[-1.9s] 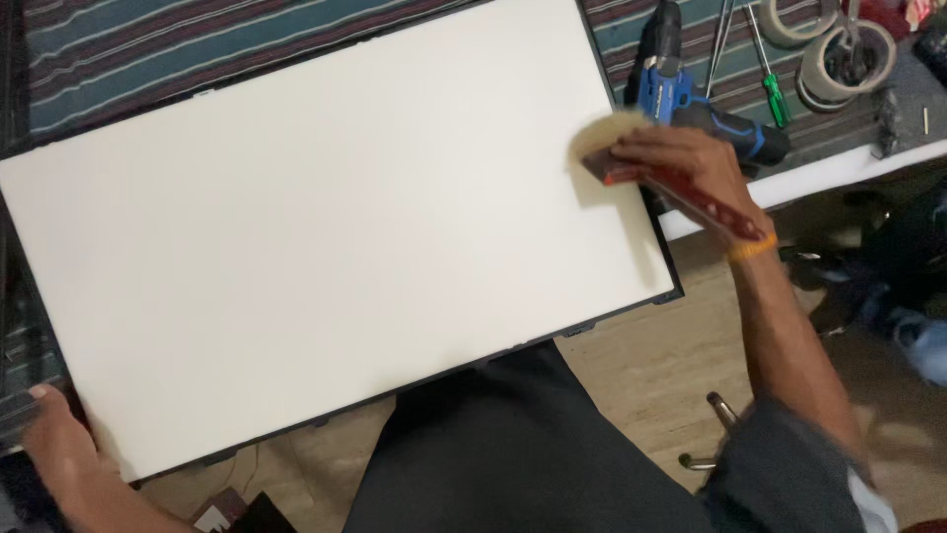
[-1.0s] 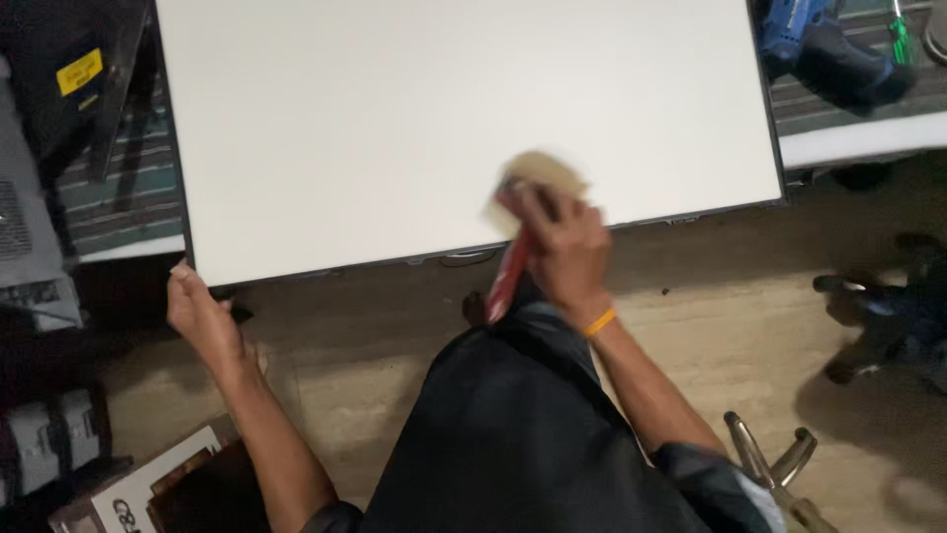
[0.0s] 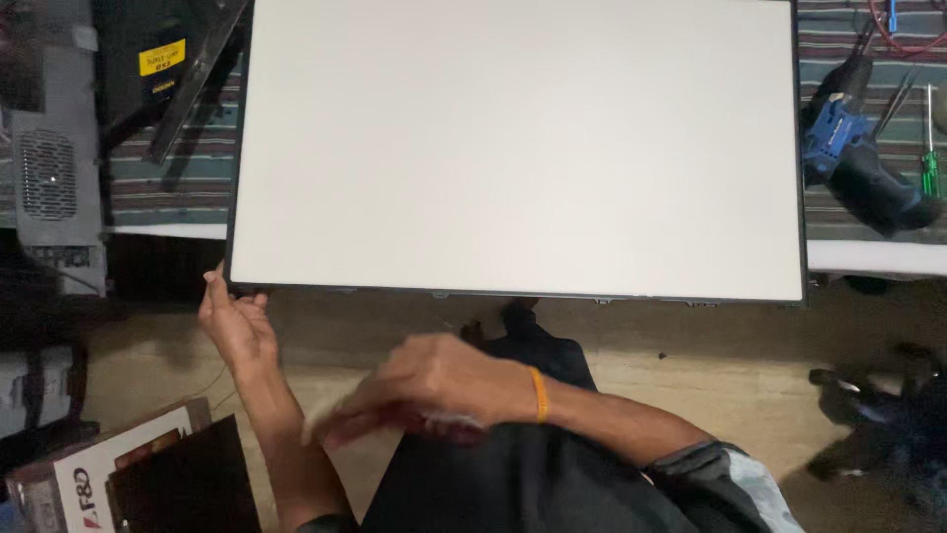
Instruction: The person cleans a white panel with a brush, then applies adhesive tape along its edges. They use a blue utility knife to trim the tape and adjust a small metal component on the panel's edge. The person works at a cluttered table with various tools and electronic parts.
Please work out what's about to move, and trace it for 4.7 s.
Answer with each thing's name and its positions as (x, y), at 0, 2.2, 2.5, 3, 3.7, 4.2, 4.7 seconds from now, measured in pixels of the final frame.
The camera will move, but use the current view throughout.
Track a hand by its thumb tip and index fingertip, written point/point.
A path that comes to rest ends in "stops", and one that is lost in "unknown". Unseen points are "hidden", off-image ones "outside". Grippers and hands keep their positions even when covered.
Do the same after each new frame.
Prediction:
paint brush with red handle: (388, 420) outside (263, 367) (225, 314) (117, 155) (100, 138) (100, 138)
left hand: (206, 271)/(233, 256) (249, 261)/(284, 247) (217, 293)/(270, 250) (178, 368)/(220, 328) (100, 171)/(95, 167) (166, 249)/(145, 244) (313, 302)/(319, 303)
right hand: (405, 411)/(372, 395) outside (266, 379)/(271, 371) (197, 341)/(208, 309) (357, 321)/(364, 300) (392, 333)/(407, 314) (450, 377)/(451, 367)

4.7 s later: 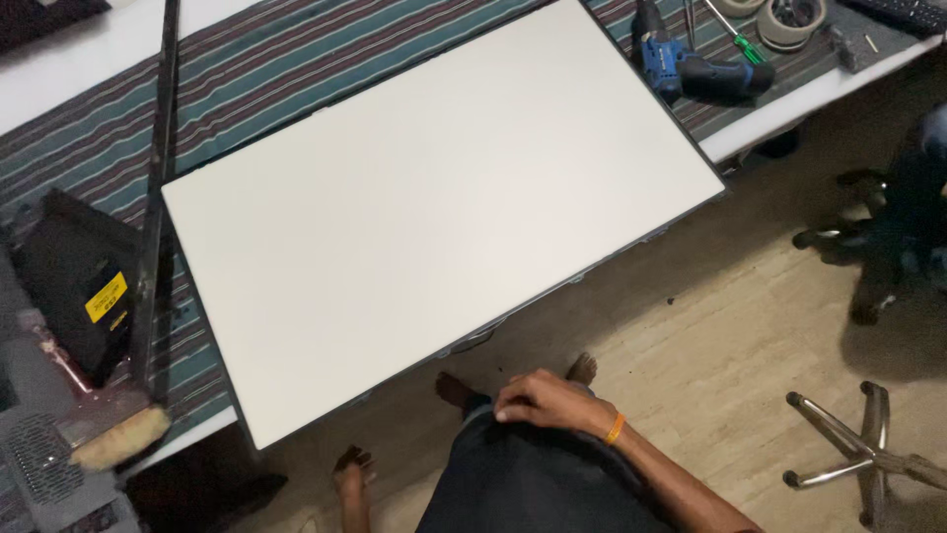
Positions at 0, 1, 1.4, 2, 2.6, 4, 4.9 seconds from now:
thin black adhesive tape roll: hidden (790, 32) (790, 32) (782, 37) (775, 41) (777, 138) (709, 124)
wide beige tape roll: (793, 13) (793, 13) (793, 13) (766, 32) (854, 27) (861, 18) (861, 18)
left hand: (351, 436)/(357, 435) (588, 302)/(580, 296) (609, 265)/(610, 273) (811, 138)/(790, 141) (770, 81)/(769, 65) (775, 123)/(756, 131) (673, 90)/(670, 101)
right hand: (508, 423)/(504, 415) (732, 230)/(722, 214) (783, 79)/(784, 57) (736, 54)/outside (816, 43)/outside (725, 142)/(733, 119) (689, 103)/(699, 93)

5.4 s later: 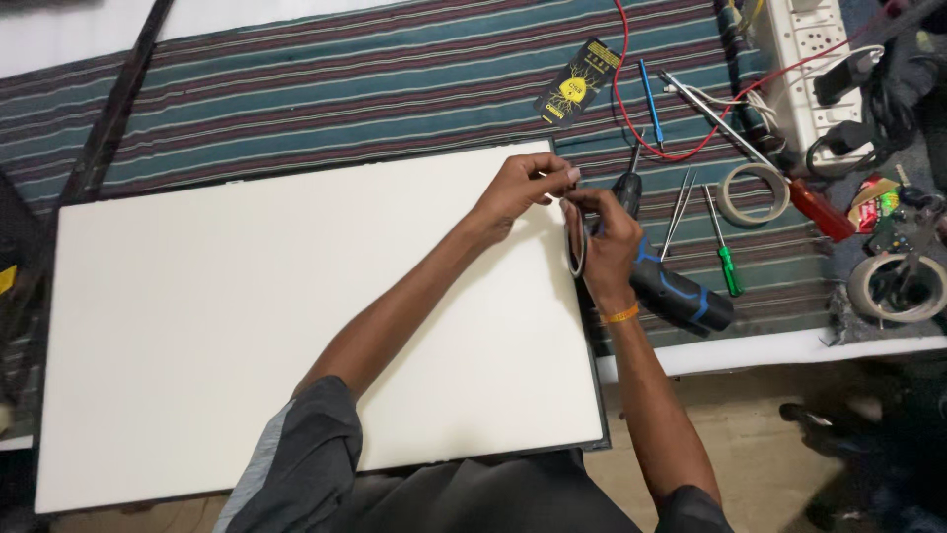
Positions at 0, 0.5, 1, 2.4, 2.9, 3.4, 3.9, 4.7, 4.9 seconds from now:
thin black adhesive tape roll: (573, 237) (587, 182) (561, 210) stops
left hand: (574, 175)/(570, 184) (571, 84)/(566, 93) (550, 115)/(543, 119) (548, 127)/(542, 129) (546, 124)/(539, 127) (544, 128)/(536, 132) (536, 125)/(538, 117) (526, 152)/(542, 156) (532, 170)/(549, 175)
right hand: (566, 199)/(574, 193) (582, 141)/(583, 140) (556, 171)/(557, 172) (556, 184)/(558, 186) (556, 181)/(556, 181) (554, 181)/(555, 185) stops

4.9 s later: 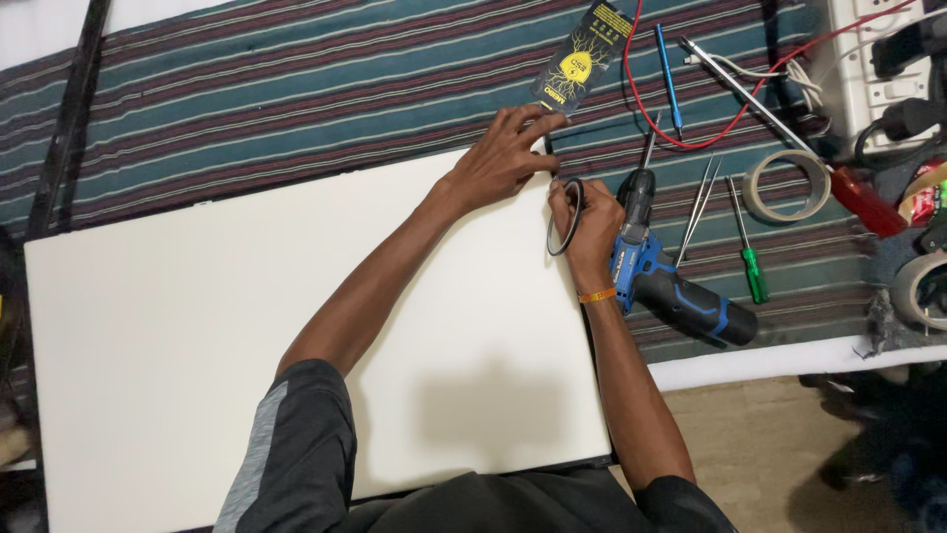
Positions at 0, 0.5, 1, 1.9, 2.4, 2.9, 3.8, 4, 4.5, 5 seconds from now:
thin black adhesive tape roll: (564, 218) (563, 269) (563, 330) (566, 335) (566, 333) (565, 333) (602, 380) (609, 421) (615, 480) (620, 483)
left hand: (533, 163)/(551, 168) (536, 170)/(559, 176) (527, 172)/(551, 178) (529, 178)/(552, 177) (540, 196)/(554, 195) (556, 267)/(569, 259) (565, 291)/(577, 288) (564, 291)/(576, 289) (559, 287)/(573, 287) (557, 286)/(573, 288)
right hand: (555, 184)/(560, 192) (573, 232)/(574, 226) (580, 300)/(581, 287) (580, 307)/(581, 292) (581, 306)/(584, 292) (579, 307)/(584, 293) (613, 343)/(602, 332) (605, 371)/(605, 358) (599, 412)/(597, 399) (598, 411)/(595, 403)

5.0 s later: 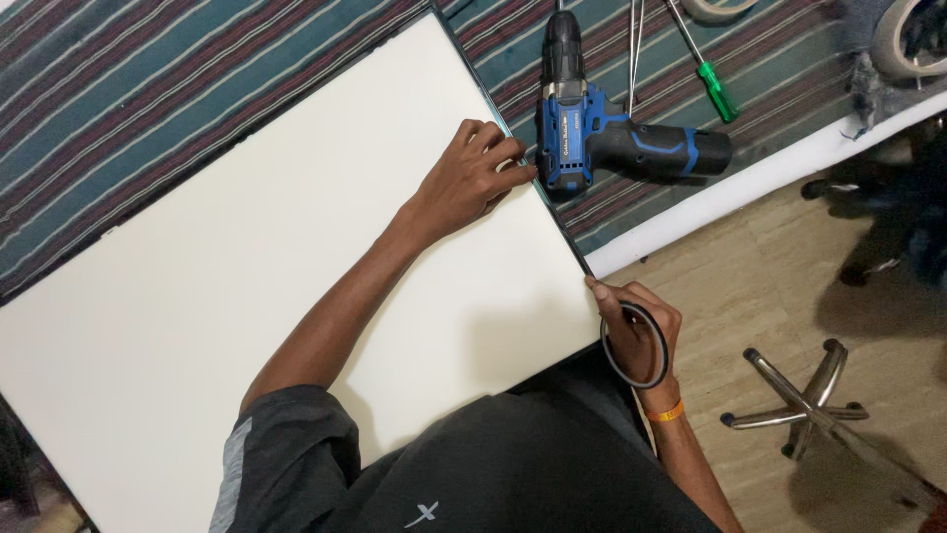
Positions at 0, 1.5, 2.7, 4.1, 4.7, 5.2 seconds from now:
thin black adhesive tape roll: (635, 345) (632, 345) (634, 390) (625, 382) (637, 376) (631, 354)
left hand: (517, 178)/(533, 173) (519, 187)/(530, 177) (569, 281)/(585, 273) (599, 334)/(609, 317) (618, 354)/(628, 336) (635, 343)/(623, 313)
right hand: (594, 286)/(590, 280) (595, 286)/(593, 283) (629, 355)/(629, 340) (626, 353)/(624, 340) (632, 352)/(635, 338) (646, 346)/(629, 331)

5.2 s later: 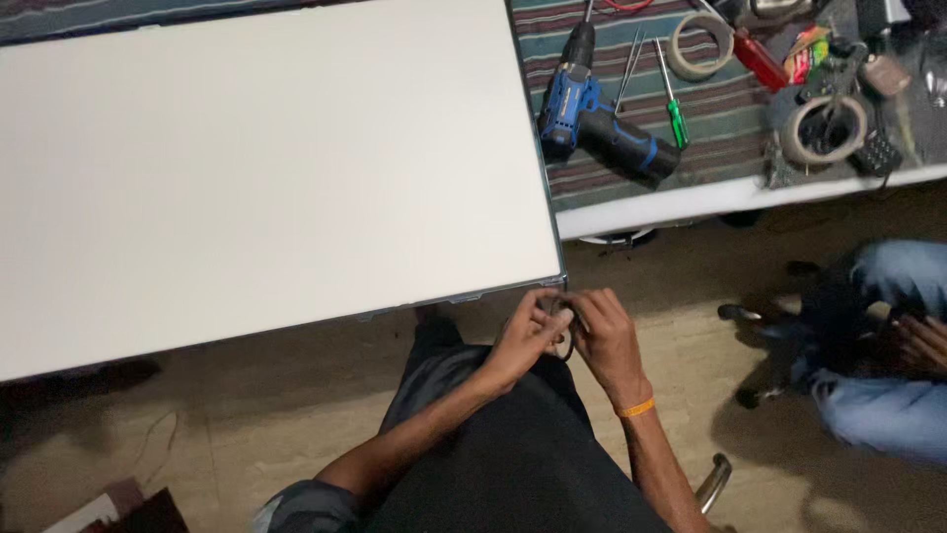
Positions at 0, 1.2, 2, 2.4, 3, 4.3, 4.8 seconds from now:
thin black adhesive tape roll: (559, 326) (563, 318) hidden hidden (596, 321) (724, 158) (724, 158)
blue utility knife: hidden hidden (640, 292) (631, 295) (674, 320) (605, 288) (598, 288)
left hand: (566, 316)/(561, 299) (558, 302)/(557, 296) (568, 312)/(567, 305) (568, 307)/(569, 306) (602, 325)/(581, 301) (540, 291)/(543, 276) (548, 292)/(554, 279)
right hand: (575, 317)/(565, 293) outside (602, 294)/(599, 284) (593, 298)/(592, 291) (636, 317)/(642, 305) (571, 282)/(569, 274) (561, 288)/(561, 279)

